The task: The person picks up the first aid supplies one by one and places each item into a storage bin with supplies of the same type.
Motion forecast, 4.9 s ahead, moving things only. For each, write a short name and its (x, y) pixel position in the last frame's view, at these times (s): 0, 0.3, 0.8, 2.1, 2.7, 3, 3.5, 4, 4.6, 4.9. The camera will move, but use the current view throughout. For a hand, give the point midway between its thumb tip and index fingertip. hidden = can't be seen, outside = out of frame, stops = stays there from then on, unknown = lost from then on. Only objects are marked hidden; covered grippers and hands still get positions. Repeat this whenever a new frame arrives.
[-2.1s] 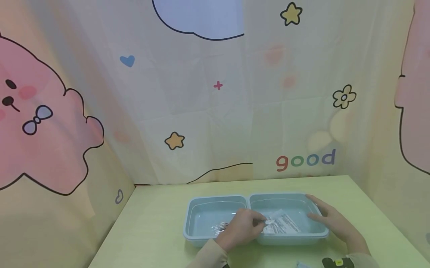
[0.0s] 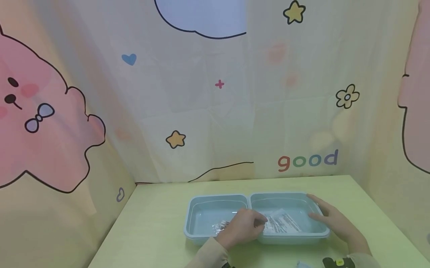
left hand: (264, 217) (264, 217) (265, 217) (279, 216) (288, 225) (293, 231) (300, 241) (303, 246) (300, 247) (299, 248)

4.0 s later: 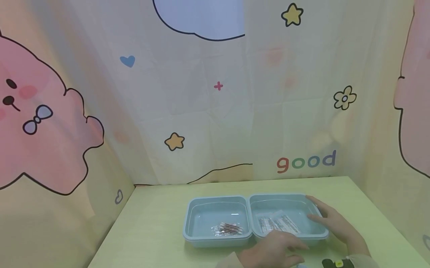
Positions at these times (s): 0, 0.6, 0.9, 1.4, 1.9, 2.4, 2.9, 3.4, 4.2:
left hand: (303, 247) (300, 248) (299, 248) (300, 251) (300, 252) (299, 253) (298, 254) (297, 263) (297, 264)

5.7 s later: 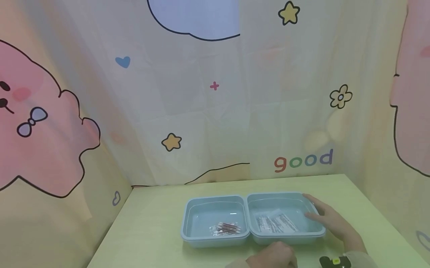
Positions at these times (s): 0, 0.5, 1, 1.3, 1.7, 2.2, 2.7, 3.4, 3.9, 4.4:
white wrapped cotton swab packet: (295, 266) (295, 266) (298, 265) (300, 265) (303, 259) (302, 247) (296, 237) (286, 229) (277, 222) (269, 221)
left hand: (293, 264) (293, 263) (294, 259) (295, 256) (297, 250) (296, 240) (291, 231) (282, 222) (276, 216) (269, 214)

